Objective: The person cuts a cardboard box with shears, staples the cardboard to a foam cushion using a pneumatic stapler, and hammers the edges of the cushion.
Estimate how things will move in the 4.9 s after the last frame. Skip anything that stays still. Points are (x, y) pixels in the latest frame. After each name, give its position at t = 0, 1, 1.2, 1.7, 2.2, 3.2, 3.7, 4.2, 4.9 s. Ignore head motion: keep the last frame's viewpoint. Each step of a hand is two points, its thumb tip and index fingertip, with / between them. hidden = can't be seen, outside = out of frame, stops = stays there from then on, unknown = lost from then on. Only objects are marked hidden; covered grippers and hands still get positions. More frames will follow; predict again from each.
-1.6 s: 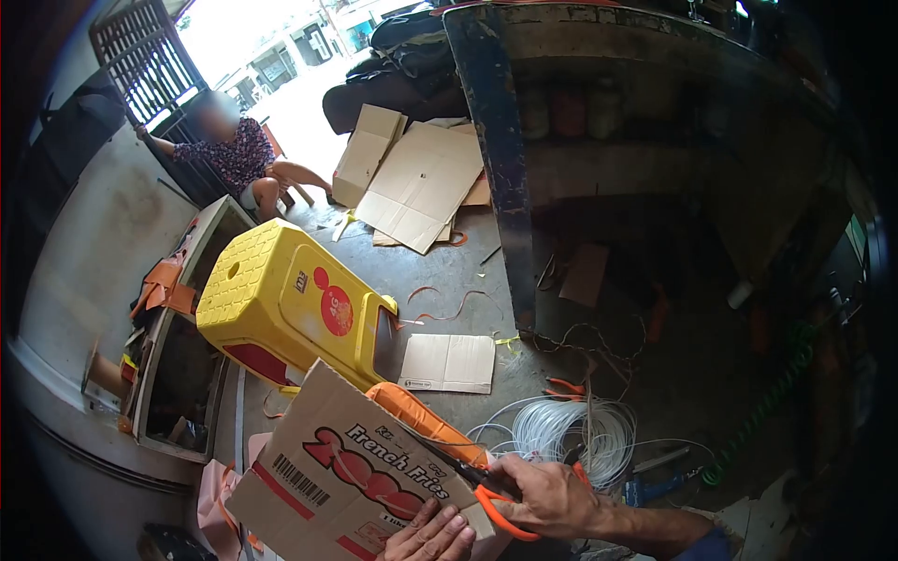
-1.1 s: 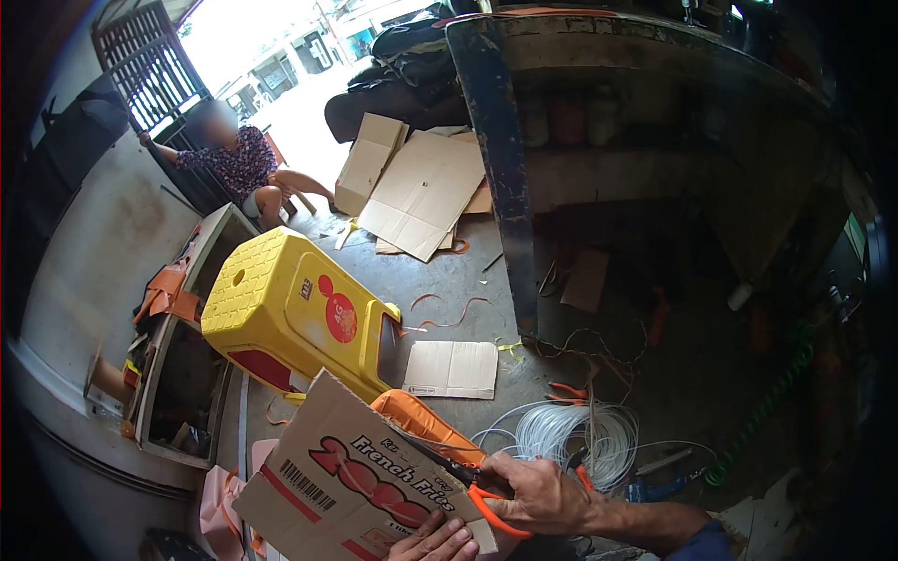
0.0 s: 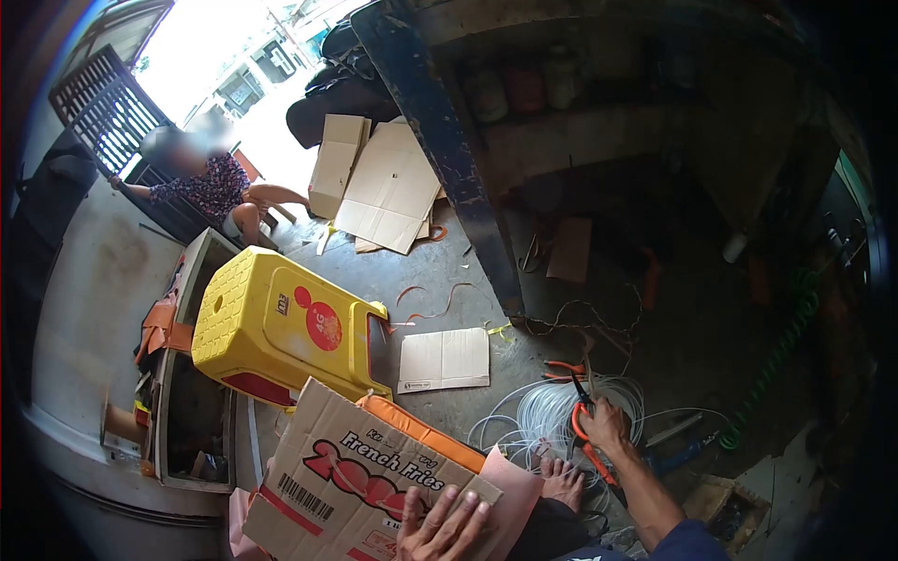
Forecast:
orange vinyl cushion with printed cardboard backing: (376, 485) (373, 484) (374, 484) (373, 485) (366, 489) (352, 496) (345, 498) (360, 493) (364, 476)
orange-handled shears: (585, 408) (541, 508) (539, 507) (520, 506) (489, 496) (458, 490) (444, 486) (589, 393) (636, 405)
left hand: (482, 533)/(481, 508) (476, 527)/(477, 504) (476, 525)/(480, 506) (472, 534)/(473, 515) (457, 549)/(470, 532) outside outside (464, 550)/(470, 532) (436, 497)/(443, 474)
right hand: (579, 412)/(597, 405) (541, 533)/(541, 502) (541, 533)/(545, 501) (519, 532)/(532, 502) (497, 521)/(504, 487) (459, 517)/(473, 480) (443, 510)/(458, 474) (581, 404)/(597, 388) (463, 461)/(455, 425)

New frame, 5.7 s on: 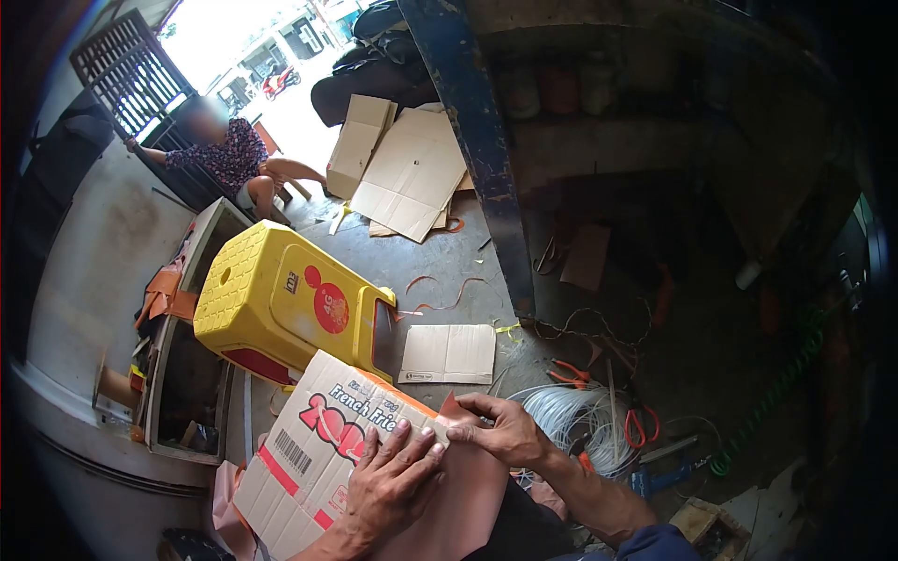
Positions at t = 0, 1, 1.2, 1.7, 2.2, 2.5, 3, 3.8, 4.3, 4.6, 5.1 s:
orange vinyl cushion with printed cardboard backing: (359, 463) (351, 468) (346, 467) (341, 464) (337, 461) (333, 460) (335, 459) (335, 464) (323, 473) stops
blue pneumatic stapler with green coiled hose: (654, 482) (654, 482) (654, 482) (648, 483) (600, 450) (502, 465) (483, 461) (489, 498) (486, 513) (436, 528) (396, 529)
left hand: (439, 477)/(441, 449) (429, 489)/(444, 449) (427, 487)/(441, 446) (428, 492)/(445, 453) (435, 493)/(449, 453) (434, 495)/(447, 454) (434, 491)/(445, 455) (425, 506)/(443, 480) (409, 511)/(381, 452) (407, 504)/(380, 444) (405, 504)/(380, 443)
right hand: (451, 432)/(452, 405) (454, 430)/(453, 403) (522, 422)/(528, 401) (653, 490)/(650, 458) (597, 481)/(602, 458) (518, 496)/(520, 481) (501, 490)/(505, 474) (498, 523)/(498, 503) (487, 537)/(489, 517) (458, 550)/(461, 529) (425, 544)/(428, 522)

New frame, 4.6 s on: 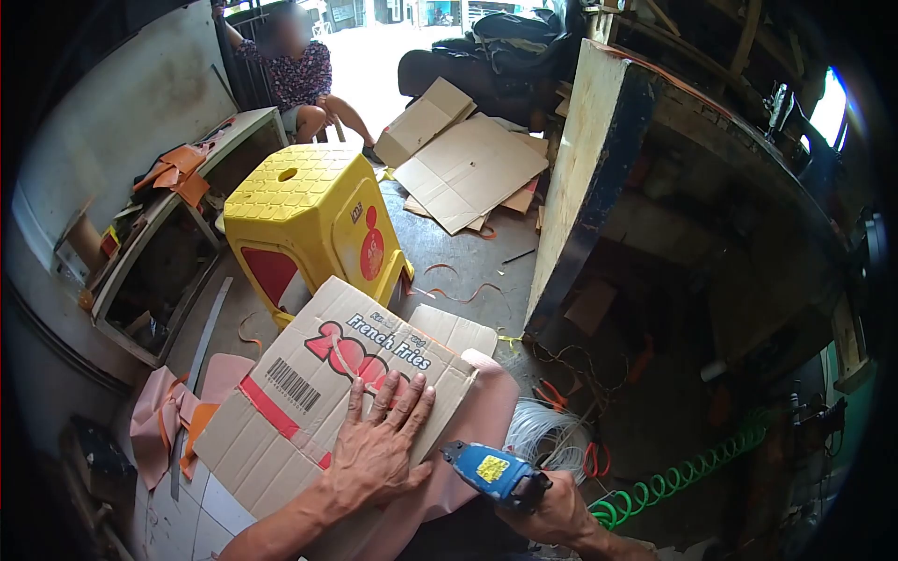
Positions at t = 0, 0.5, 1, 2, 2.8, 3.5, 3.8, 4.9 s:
orange vinyl cushion with printed cardboard backing: (345, 410) (341, 405) (333, 406) (330, 410) (337, 434) (339, 421) (337, 418) (348, 428)
blue pneumatic stapler with green coiled hose: (497, 475) (461, 473) (471, 447) (444, 522) (551, 464) (480, 537) (467, 534) hidden
left hand: (430, 460)/(426, 391) (424, 460)/(424, 392) (409, 513)/(388, 443) (405, 509)/(389, 438) outside/(367, 540) (388, 553)/(406, 533) (387, 552)/(403, 533) (295, 452)/(270, 423)
right hand: (494, 507)/(502, 486) (464, 498)/(470, 475) (477, 481)/(480, 468) (456, 535)/(457, 512) (538, 489)/(549, 485) (484, 558)/(481, 523) (472, 557)/(468, 523) (514, 490)/(514, 479)

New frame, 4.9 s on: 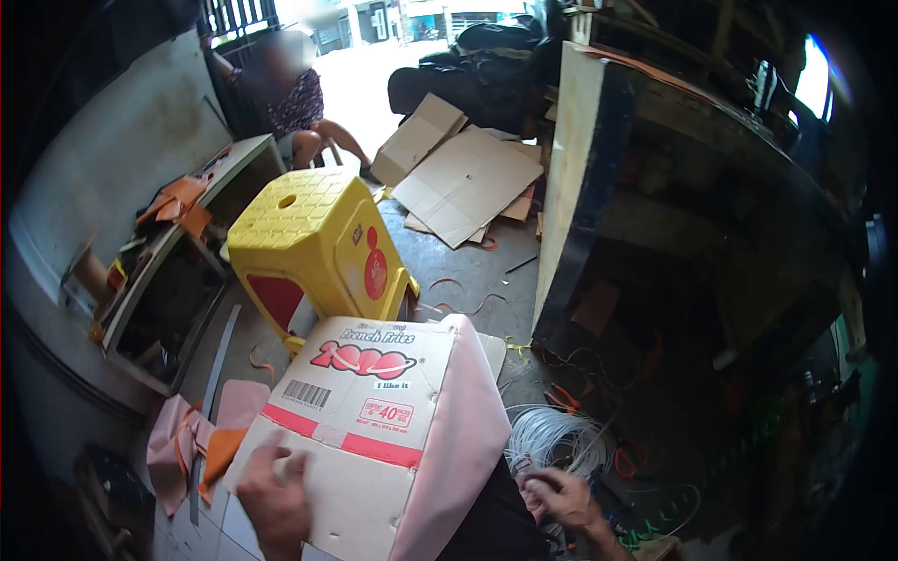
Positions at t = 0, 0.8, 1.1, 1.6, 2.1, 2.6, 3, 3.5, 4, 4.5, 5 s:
orange vinyl cushion with printed cardboard backing: (365, 442) (373, 424) (388, 424) (412, 454) (441, 487) (438, 499) (444, 498) (443, 494) (418, 460) (443, 450) (427, 450)
left hand: (315, 467)/(289, 441) (324, 457)/(263, 422) (363, 507)/(300, 479) unknown
right hand: (531, 492)/(531, 482) (490, 460)/(455, 441) (487, 448)/(475, 426) unknown

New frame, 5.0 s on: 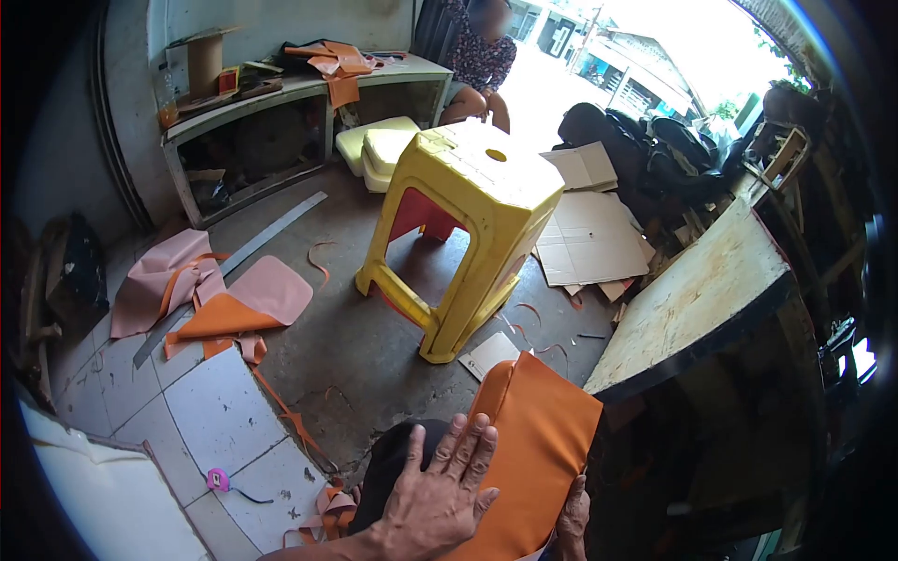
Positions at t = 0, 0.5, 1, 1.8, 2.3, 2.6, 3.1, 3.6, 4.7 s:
orange vinyl cushion with printed cardboard backing: (522, 463) (516, 479) (513, 441) (529, 440) (559, 437) (555, 439) (569, 461) (579, 449) (572, 458)
claw hammer with orange and black handle: (518, 542) (518, 542) (518, 542) (518, 542) (518, 542) (518, 542) (519, 538) (521, 533) (664, 459)
left hand: (498, 493)/(492, 429) (556, 417)/(553, 360) (499, 318)/(469, 311) (440, 373)/(423, 374) (422, 411)/(444, 393) (422, 466)/(391, 463) (534, 383)/(491, 384) (562, 389)/(572, 347) (605, 405)/(609, 378)
right hand: (585, 476)/(553, 469) (575, 453)/(548, 449) (562, 413)/(597, 373) outside/(552, 495) (616, 490)/(606, 462) (632, 479)/(626, 470) (660, 433)/(659, 416) (529, 538)/(541, 532) (674, 468)/(694, 447)

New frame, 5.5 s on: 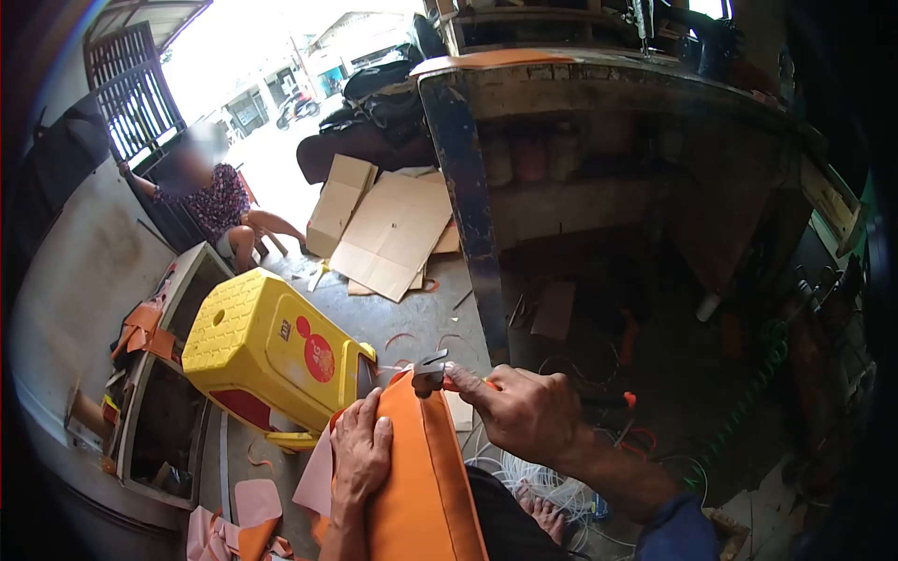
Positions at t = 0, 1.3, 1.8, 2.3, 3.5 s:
orange vinyl cushion with printed cardboard backing: (410, 477) (410, 492) (407, 493) (404, 494) (404, 500)
claw hammer with orange and black handle: (498, 387) (494, 441) (486, 462) (475, 485) (494, 526)
right hand: (482, 394)/(455, 369) (495, 438)/(448, 423) (488, 458)/(445, 444) (484, 479)/(442, 466) (508, 519)/(479, 512)

